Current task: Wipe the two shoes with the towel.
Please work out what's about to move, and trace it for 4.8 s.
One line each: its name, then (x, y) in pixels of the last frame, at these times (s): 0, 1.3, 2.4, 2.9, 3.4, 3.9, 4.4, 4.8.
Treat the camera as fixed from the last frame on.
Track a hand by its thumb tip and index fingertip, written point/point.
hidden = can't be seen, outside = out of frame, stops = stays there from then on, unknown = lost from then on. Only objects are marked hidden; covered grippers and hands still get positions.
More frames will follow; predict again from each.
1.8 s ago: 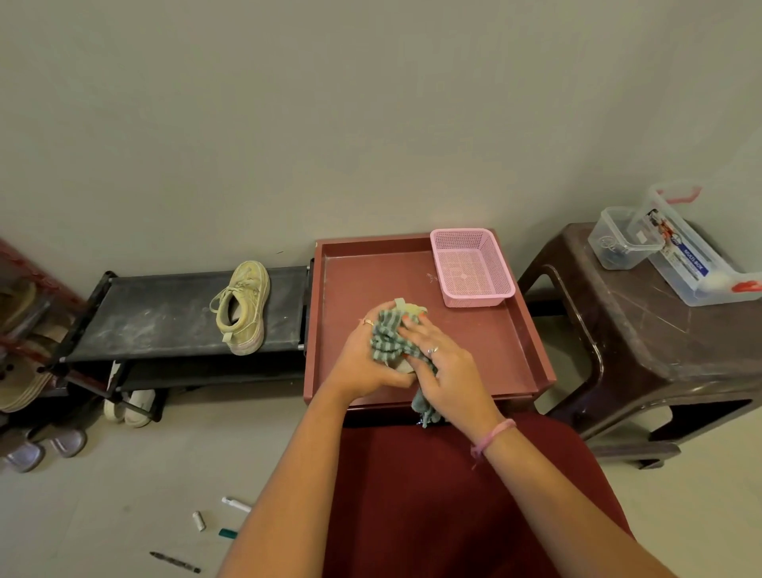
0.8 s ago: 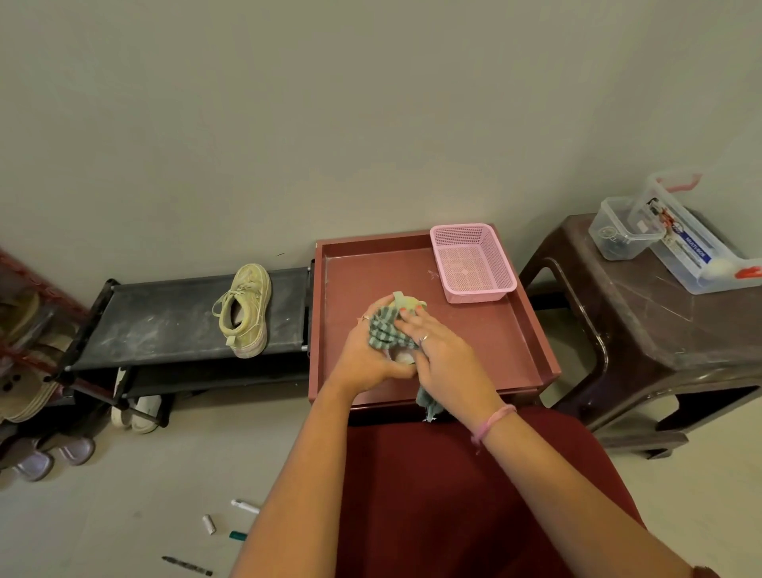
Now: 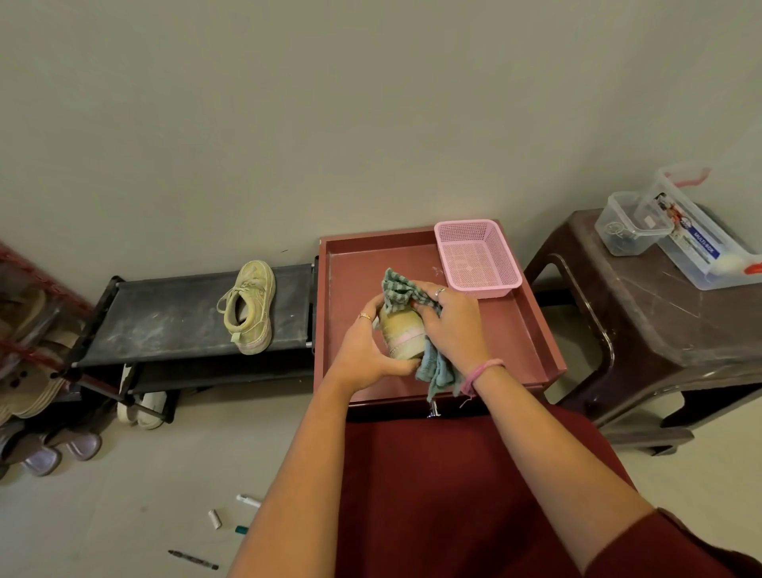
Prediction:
pale yellow sneaker: (402, 324) (385, 330) (376, 340) (377, 339) (384, 333) (379, 337) (389, 337) (387, 341)
green checked towel: (419, 319) (365, 343) (387, 331) (393, 341) (378, 353) (373, 358) (376, 357) (414, 329)
left hand: (415, 365)/(395, 300) (381, 378)/(359, 312) (389, 387)/(362, 320) (388, 382)/(363, 316) (392, 369)/(353, 314) (384, 381)/(347, 324) (381, 390)/(354, 336) (387, 387)/(356, 338)
right hand: (423, 304)/(411, 281) (387, 358)/(366, 328) (409, 327)/(388, 303) (415, 348)/(394, 322) (403, 403)/(383, 346) (394, 394)/(369, 347) (400, 396)/(380, 345) (434, 350)/(416, 316)

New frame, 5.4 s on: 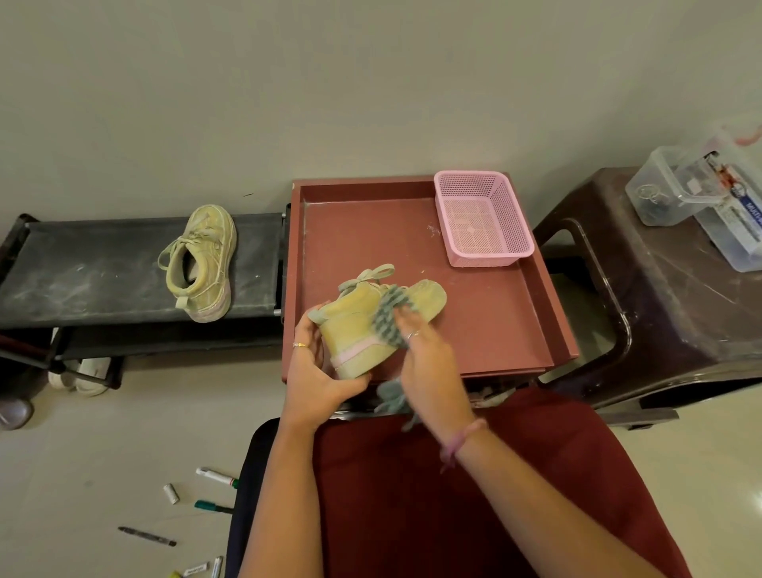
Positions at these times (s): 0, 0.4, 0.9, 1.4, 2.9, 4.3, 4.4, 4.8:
green checked towel: (391, 324) (380, 302) (388, 298) (359, 321) (378, 328) (357, 342) (359, 333) (356, 306)
left hand: (369, 384)/(338, 317) (366, 388)/(337, 321) (365, 386)/(338, 315) (360, 384)/(325, 306) (354, 382)/(333, 311) (366, 370)/(336, 308) stops
right hand: (415, 356)/(395, 310) (396, 310)/(379, 274) (405, 307)/(387, 269) (383, 343)/(365, 304) (400, 366)/(383, 310) (378, 369)/(361, 346) (379, 350)/(365, 330) (372, 332)/(357, 300)

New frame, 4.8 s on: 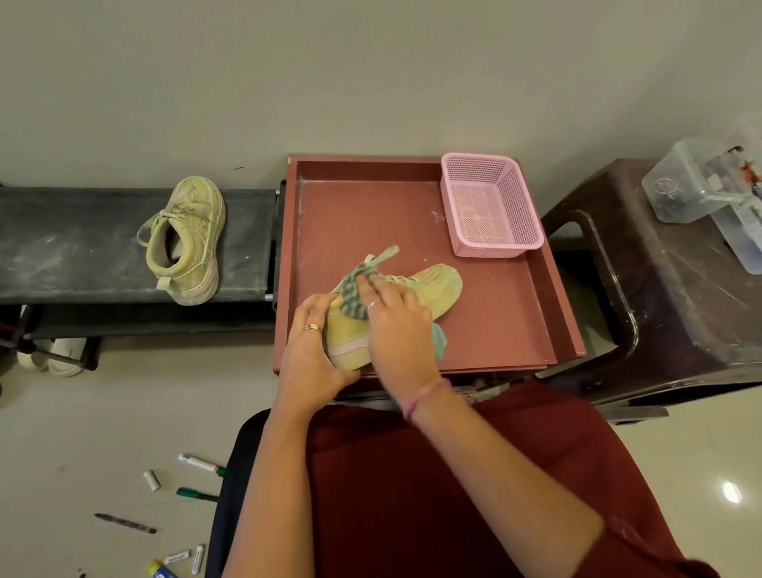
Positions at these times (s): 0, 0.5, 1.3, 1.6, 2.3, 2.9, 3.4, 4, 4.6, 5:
green checked towel: (357, 296) (378, 289) (412, 311) (442, 289) (423, 299) (383, 315) (388, 318) (424, 315) (444, 302) (446, 315)
left hand: (367, 364)/(339, 296) (363, 373)/(343, 299) (352, 376)/(337, 302) (354, 373)/(339, 300) (359, 365)/(342, 298) (364, 357)/(343, 297) (362, 358)/(344, 298) (352, 367)/(340, 298) (351, 370)/(338, 297) (340, 348)/(330, 273)
right hand: (374, 324)/(359, 288) (400, 303)/(383, 268) (427, 372)/(414, 308) (461, 324)/(457, 259) (453, 327)/(441, 270) (405, 345)/(384, 293) (412, 334)/(403, 283) (447, 330)/(438, 291) (472, 320)/(457, 268) (451, 321)/(448, 281)

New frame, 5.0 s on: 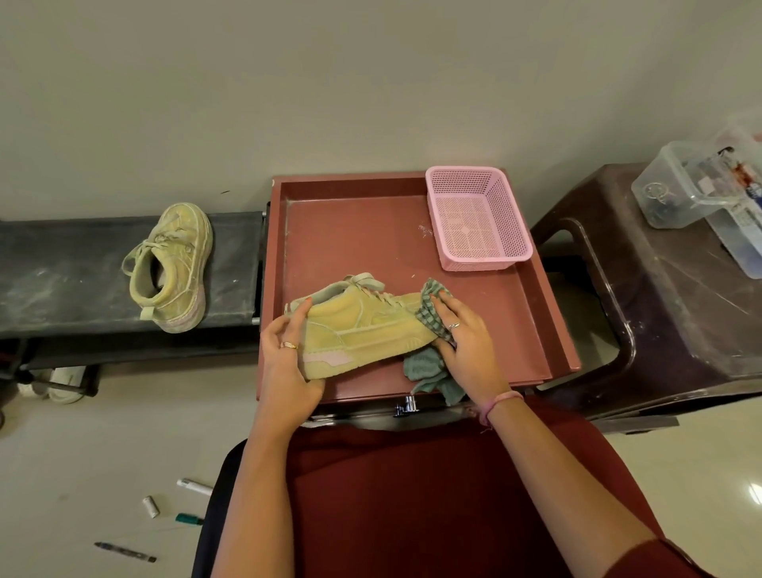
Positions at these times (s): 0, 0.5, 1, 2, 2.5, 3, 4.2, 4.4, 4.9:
pale yellow sneaker: (367, 327) (359, 303) (335, 268) (353, 309) (356, 309) (355, 313) (359, 314) (353, 311) (343, 308)
green checked towel: (433, 334) (418, 331) (392, 314) (407, 344) (371, 342) (365, 359) (380, 343) (365, 354) (349, 358)
left hand: (325, 373)/(308, 298) (315, 337)/(283, 272) (373, 316)/(351, 301) (336, 321)/(383, 315) (335, 326)/(381, 318) (326, 328)/(378, 322) (328, 329)/(380, 328) (318, 330)/(374, 328) (311, 329)/(367, 325)
right hand: (439, 339)/(434, 298) (414, 346)/(416, 304) (379, 323)/(398, 290) (423, 355)/(400, 315) (394, 335)/(359, 307) (391, 359)/(353, 336) (401, 367)/(375, 330) (381, 376)/(363, 341) (371, 377)/(349, 337)

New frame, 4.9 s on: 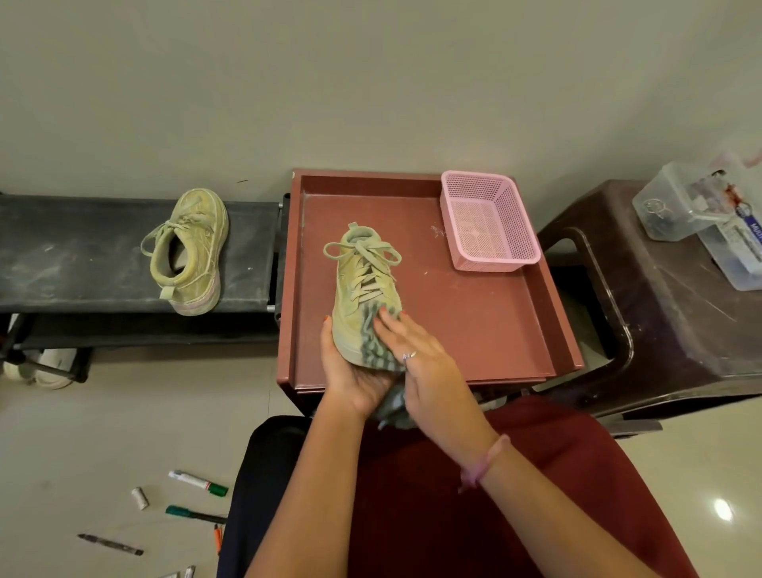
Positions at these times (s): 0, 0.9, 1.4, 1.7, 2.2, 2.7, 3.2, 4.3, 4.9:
pale yellow sneaker: (366, 297) (360, 288) (361, 289) (381, 297) stops
green checked towel: (380, 341) (404, 329) (367, 330) (355, 334) (346, 333) (342, 340) (357, 318) (356, 333) (365, 362)
left hand: (335, 315)/(387, 315) (339, 305)/(379, 300) (344, 313)/(384, 310) (348, 320)/(380, 313) (331, 314)/(350, 311) (332, 319)/(349, 315) (345, 326)/(353, 316) (339, 323)/(356, 321) (333, 322)/(350, 319)
right hand: (403, 359)/(378, 321) (418, 362)/(410, 300) (379, 342)/(371, 297) (444, 361)/(435, 327) (368, 353)/(354, 313) (362, 362)/(347, 321) (377, 327)/(366, 279) (370, 351)/(359, 322) (396, 365)/(375, 325)

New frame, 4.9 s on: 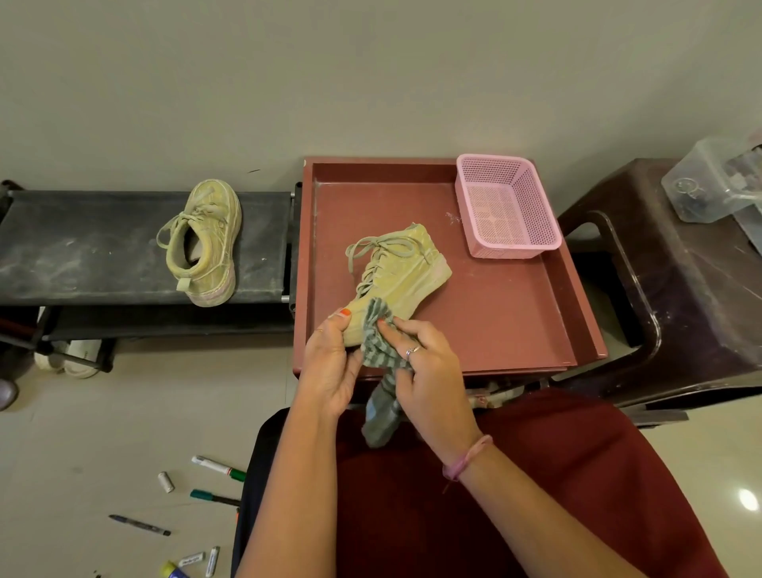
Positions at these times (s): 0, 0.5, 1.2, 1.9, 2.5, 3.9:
green checked towel: (381, 352) (400, 314) (374, 322) (387, 304) (396, 308) (394, 299)
left hand: (348, 312)/(365, 309) (361, 313)/(362, 308) (386, 327)/(370, 312) (395, 334)/(363, 312) (386, 334)/(346, 312) (355, 318)/(351, 309)
right hand: (413, 355)/(390, 314) (423, 319)/(408, 281) (402, 318)/(378, 296) (410, 311)/(389, 284) (414, 311)/(398, 285) (410, 303)/(400, 274)

